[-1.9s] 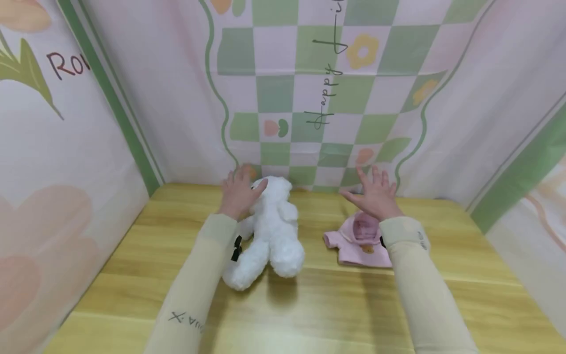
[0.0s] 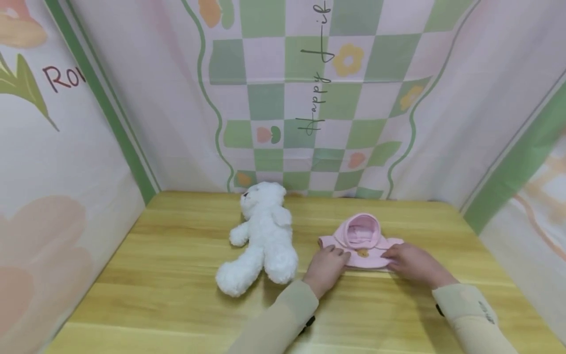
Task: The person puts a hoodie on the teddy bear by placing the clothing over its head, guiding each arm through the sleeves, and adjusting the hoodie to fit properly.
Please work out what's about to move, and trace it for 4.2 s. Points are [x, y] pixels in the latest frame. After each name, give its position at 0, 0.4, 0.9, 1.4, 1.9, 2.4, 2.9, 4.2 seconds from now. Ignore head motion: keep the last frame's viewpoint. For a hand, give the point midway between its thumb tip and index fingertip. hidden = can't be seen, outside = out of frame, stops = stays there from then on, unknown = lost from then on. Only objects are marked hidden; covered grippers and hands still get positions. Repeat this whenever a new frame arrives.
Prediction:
small pink hoodie: [362, 245] [363, 244] [366, 242] [367, 237] [363, 243] [363, 246] [363, 249] [344, 182]
left hand: [357, 261] [357, 257] [358, 246] [361, 240] [362, 253] [356, 255] [353, 259] [336, 189]
right hand: [396, 262] [402, 252] [408, 245] [408, 241] [400, 250] [396, 258] [396, 261] [383, 190]

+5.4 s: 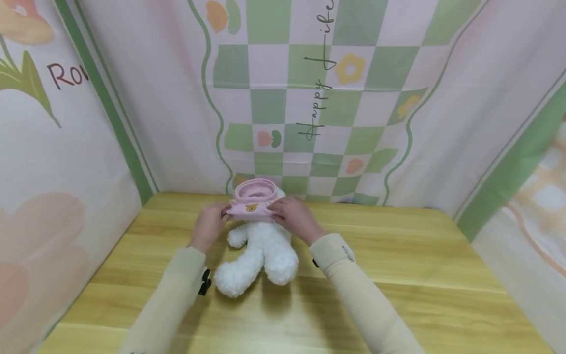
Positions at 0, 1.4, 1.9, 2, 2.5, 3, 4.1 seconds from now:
white teddy bear: [264, 236] [291, 245] [307, 251] [310, 252] [306, 248] [295, 246] [295, 246]
small pink hoodie: [254, 202] [292, 213] [307, 218] [310, 219] [305, 216] [299, 207] [294, 189]
left hand: [244, 211] [285, 224] [298, 230] [300, 229] [291, 225] [283, 207] [283, 185]
right hand: [281, 213] [321, 232] [336, 239] [339, 240] [337, 231] [337, 210] [322, 185]

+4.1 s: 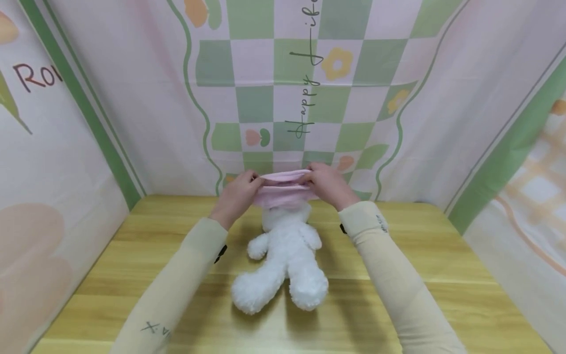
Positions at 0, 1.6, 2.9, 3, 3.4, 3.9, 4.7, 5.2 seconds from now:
left hand: [273, 185] [263, 191] [268, 189] [268, 189] [268, 189] [269, 200] [269, 208] [274, 215]
right hand: [313, 184] [308, 184] [314, 185] [313, 186] [308, 187] [312, 192] [313, 201] [312, 210]

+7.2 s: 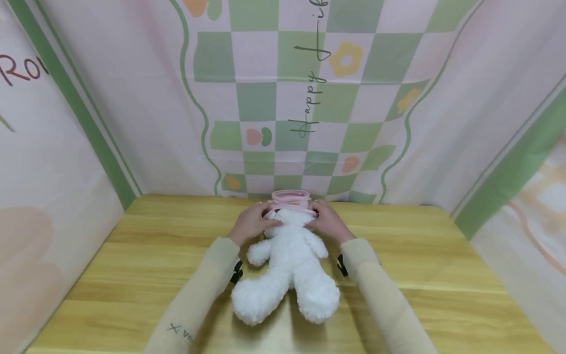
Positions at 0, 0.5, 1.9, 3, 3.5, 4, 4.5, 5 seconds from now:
white teddy bear: [290, 256] [293, 253] [294, 254] [300, 258] [299, 259] [301, 258] [303, 252] [302, 257]
small pink hoodie: [291, 202] [292, 202] [292, 207] [301, 204] stops
left hand: [287, 222] [292, 219] [291, 222] [301, 223] [287, 233] [293, 241] [296, 239] [298, 243]
right hand: [320, 221] [319, 219] [315, 224] [322, 225] [324, 225] [329, 227] [325, 234] [323, 230]

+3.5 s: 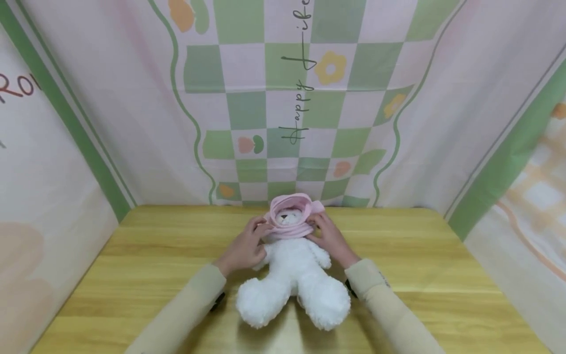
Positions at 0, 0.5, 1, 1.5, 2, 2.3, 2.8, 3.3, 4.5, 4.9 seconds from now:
small pink hoodie: [292, 208] [292, 208] [296, 208] [293, 207] [293, 208] [298, 211] [296, 212] [298, 211] [300, 221] [302, 217]
left hand: [281, 237] [287, 246] [290, 244] [292, 248] [294, 240] [295, 245] [292, 249] [290, 247] stops
right hand: [317, 229] [323, 230] [318, 238] [316, 234] [309, 238] [312, 243] [313, 245] [323, 248] [322, 258] [330, 249]

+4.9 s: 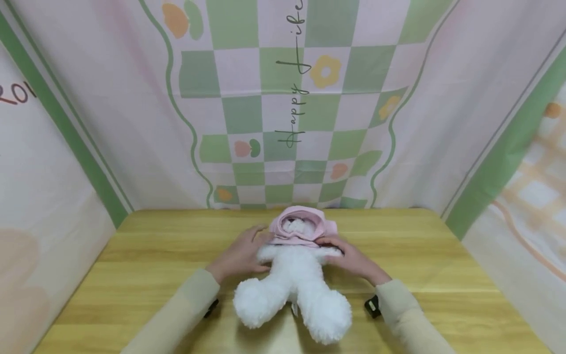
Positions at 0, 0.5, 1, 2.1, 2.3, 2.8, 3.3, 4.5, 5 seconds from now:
white teddy bear: [295, 268] [294, 270] [291, 271] [294, 266] [297, 266] [299, 265] [292, 266] [285, 263] [289, 264]
small pink hoodie: [300, 219] [298, 219] [296, 220] [289, 213] [293, 211] [293, 212] [286, 211] [274, 208] [264, 215]
left hand: [285, 253] [289, 257] [285, 255] [292, 254] [294, 253] [293, 251] [285, 238] [283, 261] [281, 253]
right hand: [329, 251] [325, 250] [330, 257] [325, 240] [327, 236] [322, 230] [316, 233] [315, 249] [314, 244]

